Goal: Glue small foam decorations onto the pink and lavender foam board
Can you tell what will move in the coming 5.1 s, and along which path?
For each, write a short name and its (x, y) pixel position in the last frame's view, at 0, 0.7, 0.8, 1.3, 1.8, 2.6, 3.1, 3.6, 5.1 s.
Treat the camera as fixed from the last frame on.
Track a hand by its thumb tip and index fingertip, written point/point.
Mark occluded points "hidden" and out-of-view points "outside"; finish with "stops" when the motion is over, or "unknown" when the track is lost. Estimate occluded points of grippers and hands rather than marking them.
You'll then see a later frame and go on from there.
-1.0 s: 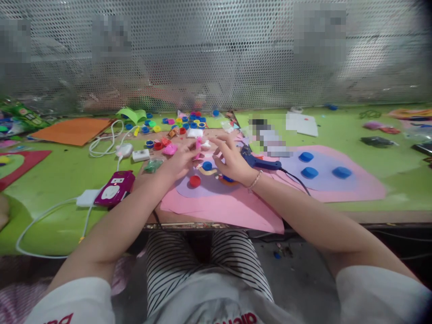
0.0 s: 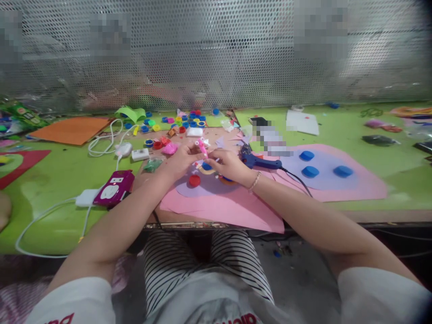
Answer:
left hand: (208, 156)/(206, 150) (204, 163)/(207, 153) (204, 164)/(206, 155) (206, 161)/(208, 149) (207, 159)/(207, 148) (204, 148)/(203, 145) (204, 147)/(202, 149) (205, 149)/(202, 151) (208, 159)/(203, 149)
right hand: (205, 160)/(207, 165) (205, 167)/(205, 172) (205, 169)/(205, 173) (205, 162)/(208, 168) (205, 164)/(213, 168) (210, 158)/(215, 165) (207, 161)/(209, 161) (209, 161)/(208, 162) (209, 162)/(215, 167)

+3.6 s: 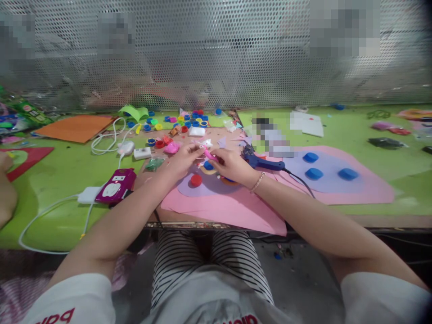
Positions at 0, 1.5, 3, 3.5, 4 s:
pink clay packet: (208, 154) (207, 154) (218, 152) stops
orange-brown clay packet: (173, 132) (173, 132) hidden hidden (198, 149)
left hand: (208, 149)/(204, 151) (210, 159)/(205, 149) unknown
right hand: (211, 161)/(210, 162) (211, 162)/(217, 167) (221, 155)/(222, 156) (221, 149)/(216, 147) (218, 152)/(210, 145)

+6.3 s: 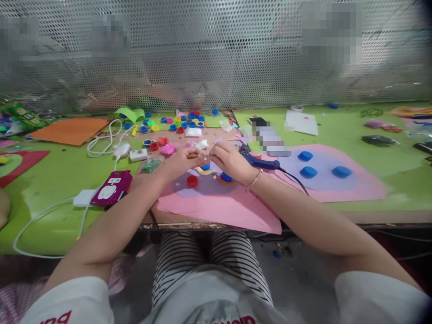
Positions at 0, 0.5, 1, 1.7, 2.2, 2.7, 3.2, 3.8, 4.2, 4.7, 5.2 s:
orange-brown clay packet: (193, 156) (194, 153) (185, 144) stops
left hand: (206, 159)/(206, 159) (201, 150)/(200, 154) (184, 132)/(185, 140) (184, 131)/(184, 141) (187, 133)/(187, 142) stops
right hand: (209, 156)/(207, 158) (213, 148)/(215, 153) (208, 158)/(207, 159) (203, 165)/(199, 168) (203, 165)/(199, 169) (200, 168)/(198, 172) (202, 167)/(198, 171) (211, 170)/(201, 172) (204, 172)/(198, 173) (207, 171)/(198, 171) (210, 170)/(198, 171)

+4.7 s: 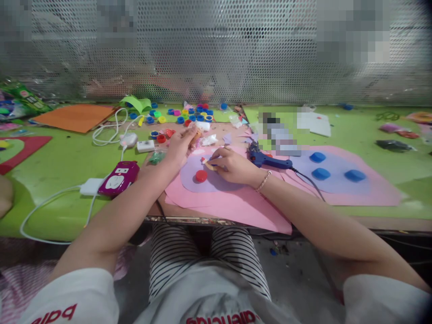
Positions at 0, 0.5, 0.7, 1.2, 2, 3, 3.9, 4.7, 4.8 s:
orange-brown clay packet: (195, 139) (195, 139) (196, 139) (196, 139) (205, 147) (207, 152) (193, 139) stops
left hand: (197, 124)/(198, 134) (199, 126)/(198, 135) (200, 126)/(198, 136) (199, 127)/(199, 137) (217, 152)/(213, 152) (218, 160)/(214, 157) (195, 126)/(194, 133) stops
right hand: (217, 167)/(207, 166) (219, 166)/(207, 165) (218, 166)/(207, 167) (216, 164)/(207, 165) (223, 149)/(224, 156) (217, 154)/(223, 160) (213, 164)/(210, 169) stops

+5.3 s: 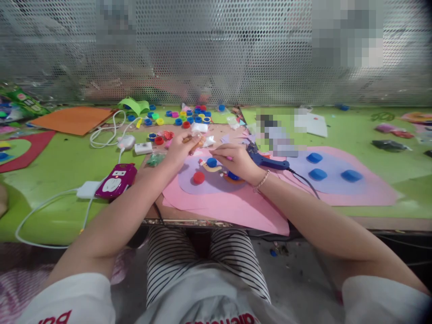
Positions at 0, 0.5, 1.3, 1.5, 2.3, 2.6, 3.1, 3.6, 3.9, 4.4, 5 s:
orange-brown clay packet: (196, 145) (206, 158) (206, 157) (207, 157) (205, 158) (201, 151) (199, 147) stops
left hand: (202, 137)/(200, 140) (218, 156)/(216, 161) (215, 157)/(213, 161) (216, 156)/(213, 159) (215, 157)/(214, 160) (208, 145)/(206, 151) (202, 136)/(202, 142) stops
right hand: (214, 155)/(207, 156) (221, 148)/(224, 158) (216, 154)/(220, 163) (219, 153)/(223, 160) (216, 161)/(219, 167) (224, 145)/(227, 151) (218, 151)/(221, 151) (216, 150)/(216, 161) (212, 159)/(214, 158) (211, 162)/(211, 161) (211, 161)/(212, 165)

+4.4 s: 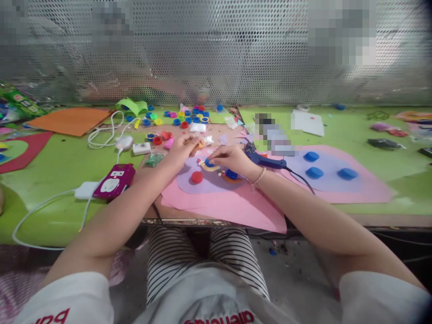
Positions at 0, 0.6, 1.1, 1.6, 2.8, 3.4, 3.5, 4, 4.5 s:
right hand: (209, 162)/(209, 160) (209, 161)/(211, 164) (212, 167)/(201, 170) unknown

